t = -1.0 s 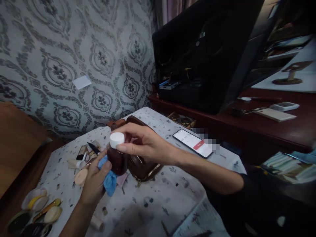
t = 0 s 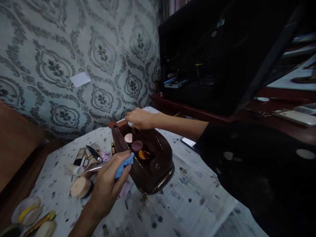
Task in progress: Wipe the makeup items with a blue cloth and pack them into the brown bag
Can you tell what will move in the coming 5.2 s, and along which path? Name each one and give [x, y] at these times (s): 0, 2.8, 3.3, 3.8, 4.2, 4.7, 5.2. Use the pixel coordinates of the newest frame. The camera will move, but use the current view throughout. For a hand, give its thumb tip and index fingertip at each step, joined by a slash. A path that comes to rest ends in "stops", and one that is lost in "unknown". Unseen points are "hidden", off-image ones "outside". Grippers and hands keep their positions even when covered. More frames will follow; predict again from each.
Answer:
blue cloth: [124, 165] hidden hidden [119, 135] [119, 135] [119, 135] hidden
right hand: [133, 124]/[130, 124] [130, 127]/[129, 129] [131, 125]/[129, 127] [134, 125]/[130, 126] [131, 126]/[130, 127] [131, 125]/[128, 126] [137, 121]/[136, 118]

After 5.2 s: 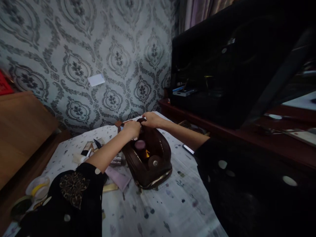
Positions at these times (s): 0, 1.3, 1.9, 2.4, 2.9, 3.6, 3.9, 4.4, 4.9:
blue cloth: hidden [132, 135] hidden hidden [132, 137] [130, 142] [129, 145] [126, 151] [104, 175]
left hand: [141, 133]/[138, 128] [139, 130]/[136, 126] [137, 141]/[135, 137] [138, 139]/[136, 136] [142, 131]/[140, 127] [142, 144]/[138, 147] [142, 144]/[137, 148] [124, 152]/[126, 147] [100, 172]/[106, 166]
right hand: [143, 122]/[142, 119] [145, 123]/[142, 121] [146, 123]/[142, 122] [144, 126]/[140, 121] [145, 120]/[144, 115] [162, 142]/[154, 131] [163, 141]/[156, 130] [157, 163]/[149, 149] [114, 196]/[110, 178]

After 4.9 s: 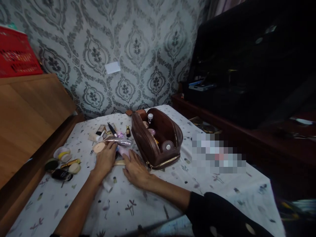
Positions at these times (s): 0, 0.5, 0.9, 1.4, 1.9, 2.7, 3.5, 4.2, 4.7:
blue cloth: [117, 152] [113, 151] hidden hidden hidden hidden hidden [107, 130] [103, 133]
glittery square compact with gold rim: [107, 135] [107, 135] [107, 135] [107, 135] [107, 135] hidden hidden [116, 124] [114, 125]
beige bottle with navy cap: [99, 149] [99, 149] [95, 152] [91, 155] [88, 159] stops
left hand: [114, 149]/[118, 146] [109, 151]/[113, 149] [103, 145]/[104, 145] [103, 138]/[102, 136] [96, 137]/[96, 139] [114, 130]/[113, 125] unknown
right hand: [125, 169]/[122, 155] [127, 164]/[121, 155] [128, 163]/[119, 153] [126, 161]/[121, 154] stops

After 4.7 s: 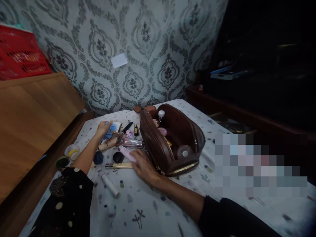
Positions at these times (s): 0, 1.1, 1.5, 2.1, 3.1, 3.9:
blue cloth: [110, 132] [116, 152] [114, 151] [124, 162] [119, 163] [115, 165]
glittery square compact with gold rim: [116, 127] [112, 156] [113, 167] [119, 170] [115, 168] [117, 164]
left hand: [113, 122]/[111, 124] [117, 143]/[119, 143] [115, 150]/[116, 144] [121, 169]/[126, 159] [115, 164]/[120, 152] [116, 158]/[121, 154]
right hand: [134, 163]/[128, 156] [131, 160]/[131, 156] [128, 170]/[126, 164] [127, 171]/[130, 171] [126, 171]/[123, 165] [126, 163]/[129, 163]

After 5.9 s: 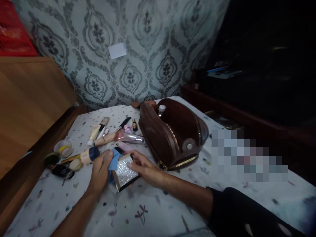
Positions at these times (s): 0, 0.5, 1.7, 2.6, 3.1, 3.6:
blue cloth: [114, 161] [118, 157] [114, 151] [115, 156] [115, 155] [124, 156]
glittery square compact with gold rim: [125, 171] [133, 154] [127, 152] [128, 153] [126, 154] [130, 147]
left hand: [112, 151]/[112, 163] [117, 157]/[118, 144] [119, 160]/[116, 142] [117, 157]/[117, 151] [114, 158]/[119, 152] [121, 162]/[128, 150]
right hand: [128, 165]/[125, 157] [136, 152]/[135, 145] [131, 156]/[132, 144] [125, 170]/[130, 148] [125, 167]/[126, 148] [136, 149]/[125, 152]

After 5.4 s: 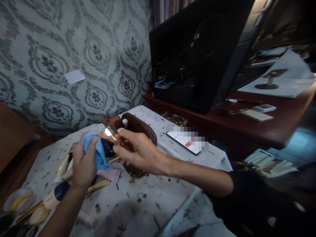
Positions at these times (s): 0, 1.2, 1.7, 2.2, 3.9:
blue cloth: hidden [111, 141] [110, 142] [111, 140] [108, 122]
glittery square compact with gold rim: [111, 138] hidden hidden [129, 130] hidden
brown leather makeup bag: [135, 135] [135, 135] [135, 135] [135, 135] [137, 145]
right hand: [112, 148]/[118, 149] [127, 135]/[129, 129] [130, 135]/[132, 130] [129, 136]/[131, 131] [131, 138]/[133, 133]

